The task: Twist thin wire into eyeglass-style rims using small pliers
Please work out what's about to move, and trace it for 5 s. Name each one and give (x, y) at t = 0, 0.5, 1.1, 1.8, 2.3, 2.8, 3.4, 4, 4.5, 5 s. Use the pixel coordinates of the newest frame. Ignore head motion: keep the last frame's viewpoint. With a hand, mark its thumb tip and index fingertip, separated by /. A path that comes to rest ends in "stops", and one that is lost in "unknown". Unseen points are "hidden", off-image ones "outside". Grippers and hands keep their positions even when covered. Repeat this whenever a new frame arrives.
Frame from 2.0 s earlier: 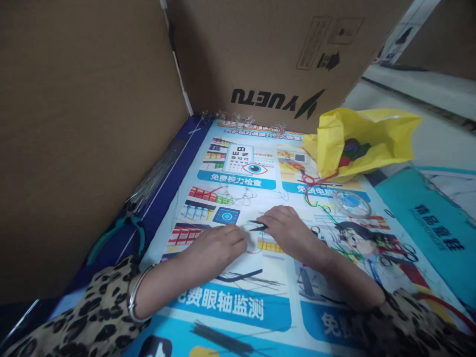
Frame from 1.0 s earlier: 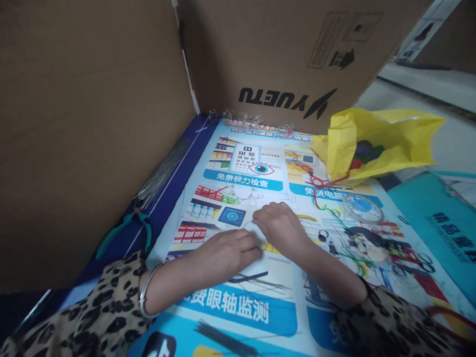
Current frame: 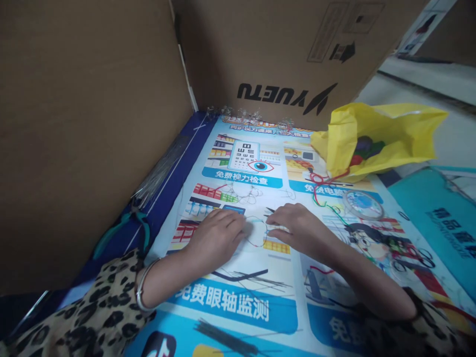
left hand: (244, 233)/(247, 226) (238, 238)/(249, 231) (247, 247)/(260, 244) (250, 246)/(251, 224) (252, 249)/(252, 228) (252, 249)/(253, 225) (250, 245)/(251, 235) (247, 244)/(247, 241) (248, 245)/(245, 243) (249, 245)/(251, 242)
right hand: (269, 232)/(267, 226) (265, 236)/(264, 224) (263, 239)/(265, 225) (264, 245)/(258, 211) (260, 245)/(253, 217) (265, 244)/(256, 219) (266, 238)/(265, 236) (267, 248)/(267, 236) (267, 246)/(268, 235) (266, 245)/(260, 228)

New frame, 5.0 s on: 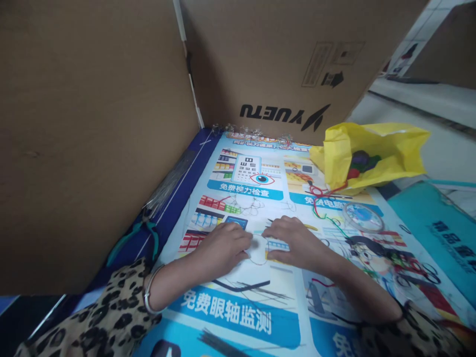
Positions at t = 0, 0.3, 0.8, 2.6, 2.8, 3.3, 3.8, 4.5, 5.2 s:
large thin wire ring: (257, 248) (255, 250) (255, 250) (251, 253) (244, 233) (245, 215) stops
left hand: (251, 256)/(253, 252) (242, 237)/(247, 230) (241, 205)/(247, 194) (243, 235)/(240, 237) (242, 221)/(239, 221) (246, 206)/(245, 206) (233, 247)/(233, 246) (231, 287)/(228, 286) (237, 294)/(234, 289)
right hand: (268, 256)/(262, 239) (270, 237)/(269, 235) (287, 217)/(284, 220) (329, 226)/(315, 222) (330, 226)/(317, 223) (314, 234)/(309, 235) (281, 288)/(282, 286) (280, 304)/(275, 308) (282, 300)/(280, 311)

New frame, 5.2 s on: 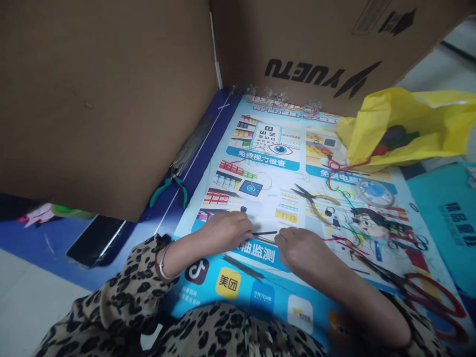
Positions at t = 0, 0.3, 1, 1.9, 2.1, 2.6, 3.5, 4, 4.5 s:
left hand: (252, 235)/(248, 232) (258, 243)/(259, 241) (262, 230)/(260, 232) (219, 184)/(223, 186) (215, 182)/(221, 184) (252, 205)/(256, 208) (262, 203)/(261, 204) (264, 197)/(265, 200) (271, 198)/(266, 201)
right hand: (286, 244)/(283, 250) (283, 246)/(280, 252) (287, 229)/(285, 238) (283, 237)/(278, 244) (280, 239)/(281, 246) (272, 208)/(267, 209) (278, 203)/(272, 207) (270, 201)/(270, 198) (270, 199)/(272, 196)

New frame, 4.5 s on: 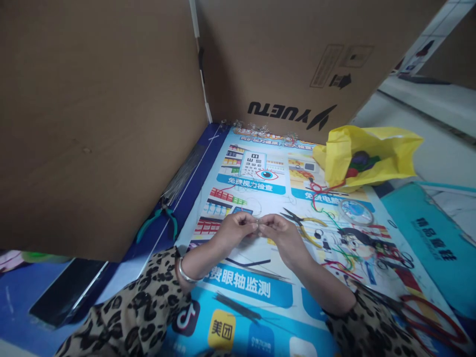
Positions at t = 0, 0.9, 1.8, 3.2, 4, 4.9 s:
yellow-handled needle-nose pliers: (302, 222) (304, 222) (318, 218) (283, 229) (282, 230) (281, 233)
left hand: (261, 226)/(256, 228) (250, 209)/(245, 215) (250, 209)/(245, 214) (258, 211)/(253, 218) stops
right hand: (260, 226)/(261, 223) (310, 234)/(304, 220) (318, 218)/(314, 218) (289, 225)/(282, 219) (284, 225)/(282, 220) (284, 230)/(284, 227)

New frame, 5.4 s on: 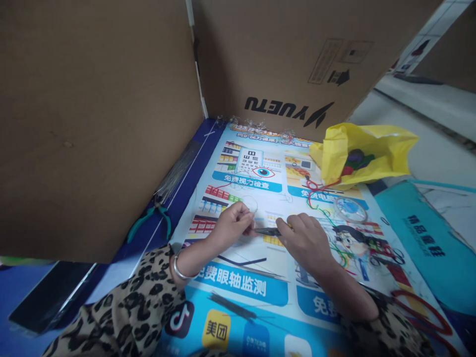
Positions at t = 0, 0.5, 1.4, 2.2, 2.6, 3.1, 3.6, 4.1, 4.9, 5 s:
yellow-handled needle-nose pliers: (277, 232) (276, 232) (277, 235) (279, 234) (276, 234) (269, 236) (269, 237) (269, 237) (273, 241) (274, 242)
small thin wire eyeglass piece: (254, 229) (255, 229) (256, 228) (256, 227) (252, 232) (247, 236) (247, 237) (248, 236) (254, 234) (254, 234)
left hand: (257, 214)/(249, 218) (256, 214)/(249, 219) (252, 218)/(251, 224) (253, 214)/(248, 219) (249, 211)/(245, 218) (254, 217)/(248, 224) (254, 219)/(249, 224) (255, 218)/(249, 225) (256, 221)/(257, 229) (257, 225)/(261, 233)
right hand: (281, 228)/(279, 224) (280, 228)/(283, 233) (275, 235)/(279, 236) (277, 234)/(280, 235) (279, 230)/(279, 225) (274, 231)/(271, 225) (275, 232)/(270, 226) (273, 232)/(273, 228) (270, 243)/(277, 243) (268, 245)/(277, 245)

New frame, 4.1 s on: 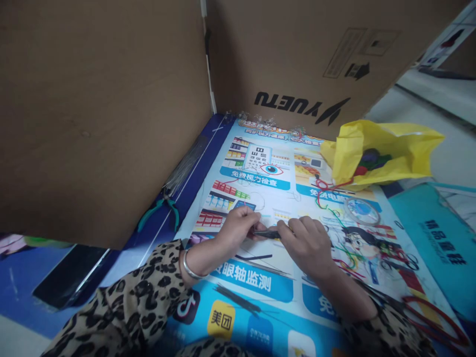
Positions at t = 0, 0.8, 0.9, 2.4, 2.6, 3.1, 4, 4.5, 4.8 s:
yellow-handled needle-nose pliers: (277, 234) (280, 238) (280, 239) (292, 217) (295, 216) (297, 214) (291, 215) stops
small thin wire eyeglass piece: (255, 231) (261, 230) (261, 230) (261, 203) (271, 200) (267, 201) (271, 210) stops
left hand: (263, 214)/(257, 220) (264, 217)/(265, 225) (265, 221)/(268, 229) (257, 200)/(259, 204) (264, 201)/(265, 204) (263, 203)/(262, 205) (265, 212)/(268, 214) (271, 212)/(272, 216) (272, 212)/(270, 219)
right hand: (280, 228)/(281, 225) (277, 240)/(284, 241) (275, 241)/(284, 242) (285, 219)/(292, 221) (288, 215)/(294, 217) (291, 212)/(297, 216) (287, 216)/(293, 218) (286, 215)/(289, 217) (284, 216)/(287, 219)

